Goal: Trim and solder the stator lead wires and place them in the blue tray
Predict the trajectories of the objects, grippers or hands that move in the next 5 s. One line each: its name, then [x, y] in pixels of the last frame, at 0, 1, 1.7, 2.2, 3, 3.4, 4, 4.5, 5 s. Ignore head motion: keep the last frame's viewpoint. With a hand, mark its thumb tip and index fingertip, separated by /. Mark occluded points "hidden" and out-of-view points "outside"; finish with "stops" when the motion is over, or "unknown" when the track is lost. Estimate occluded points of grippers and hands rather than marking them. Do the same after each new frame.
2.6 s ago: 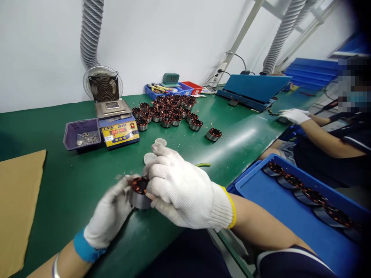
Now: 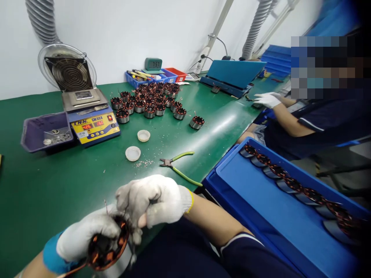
copper-wound stator: [111, 247] [117, 215] [121, 217] [122, 218] [122, 219] [123, 217] [123, 218] [123, 217] [121, 220]
green-handled wire cutters: [175, 164] [172, 171] [172, 175] [162, 190] [162, 189] [165, 193] [149, 187] [149, 186] [152, 190]
left hand: [121, 233]/[136, 228] [127, 199]/[135, 195] [131, 201]/[136, 194] [133, 203]/[139, 196] [135, 205]/[140, 196] [134, 202]/[138, 193] [132, 204]/[140, 191] [133, 203]/[141, 193] [132, 208]/[142, 197]
right hand: [139, 233]/[141, 217] [183, 188]/[176, 158] [182, 183]/[165, 165] [181, 202]/[157, 185] [180, 199]/[157, 190] [180, 202]/[160, 195] [166, 195]/[150, 174] [165, 195]/[150, 174] [167, 198]/[152, 180]

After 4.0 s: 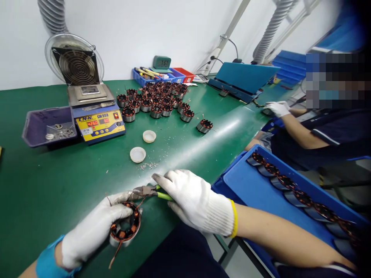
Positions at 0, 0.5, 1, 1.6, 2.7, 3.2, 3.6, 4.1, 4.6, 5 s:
copper-wound stator: [125, 225] [125, 225] [124, 228] [119, 246] [121, 232] [121, 203] [126, 211] [143, 195] [143, 201] [144, 205]
green-handled wire cutters: [154, 192] [154, 192] [157, 196] [142, 200] [165, 186] [179, 171] stops
left hand: [136, 211]/[144, 195] [137, 210]/[145, 198] [136, 216]/[146, 202] [130, 241]/[149, 226] [133, 222]/[143, 212] [118, 194]/[112, 177] [79, 195]/[75, 217] [126, 199]/[118, 206] [118, 191]/[117, 201] [136, 212]/[121, 220]
right hand: [172, 202]/[155, 178] [171, 202]/[155, 179] [173, 205]/[157, 185] [159, 206]/[141, 182] [171, 193]/[165, 178] [112, 236]/[125, 179] [118, 243]/[126, 187] [136, 219]/[142, 175] [137, 227]/[143, 181] [137, 233]/[143, 182]

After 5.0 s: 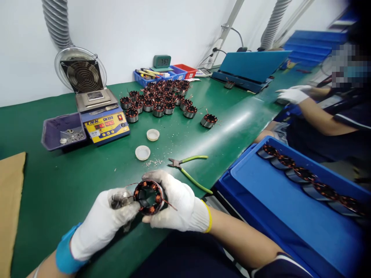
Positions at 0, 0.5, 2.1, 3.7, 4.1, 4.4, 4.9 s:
copper-wound stator: [149, 198] [152, 196] [148, 139] hidden hidden [91, 72] [86, 76]
left hand: [142, 203]/[129, 212] [137, 192]/[130, 201] [125, 176]/[126, 174] [130, 178]/[131, 171] stops
right hand: [144, 223]/[148, 177] [151, 215]/[148, 176] [148, 148]/[145, 132] unknown

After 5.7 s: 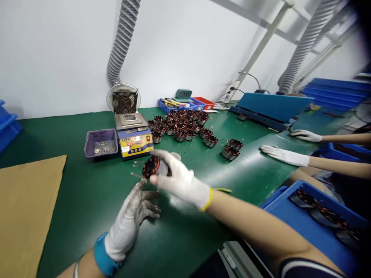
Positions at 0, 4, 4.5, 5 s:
copper-wound stator: [230, 153] [230, 153] [248, 176] [233, 193]
right hand: [150, 176]/[151, 151] [306, 209]/[309, 193] [219, 179]/[219, 175] [178, 259]/[181, 195]

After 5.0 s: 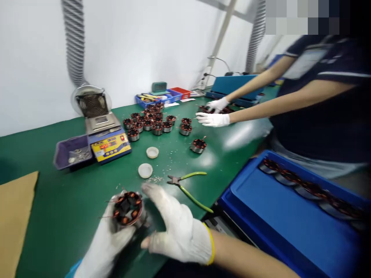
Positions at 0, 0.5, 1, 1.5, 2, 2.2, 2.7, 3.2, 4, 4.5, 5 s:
copper-wound stator: [173, 181] [143, 222] [156, 219] [156, 224] [161, 223] [163, 193] [160, 165] [157, 156] [98, 101] [98, 102] [99, 105]
right hand: [140, 248]/[142, 189] [141, 255]/[142, 199] [156, 252]/[152, 197] [156, 246]/[150, 201] [161, 248]/[153, 200] [160, 210]/[156, 175] [156, 175]/[153, 157] [153, 160]/[149, 155] [90, 101]/[93, 99] [96, 105]/[94, 101] [89, 108]/[98, 107]

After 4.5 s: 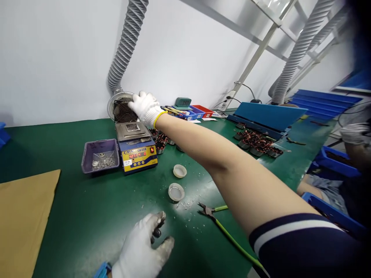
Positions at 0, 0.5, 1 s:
copper-wound stator: [136, 107] [136, 110] [142, 115]
right hand: [136, 110]/[133, 105] [129, 111]/[135, 111] [135, 117]/[141, 115]

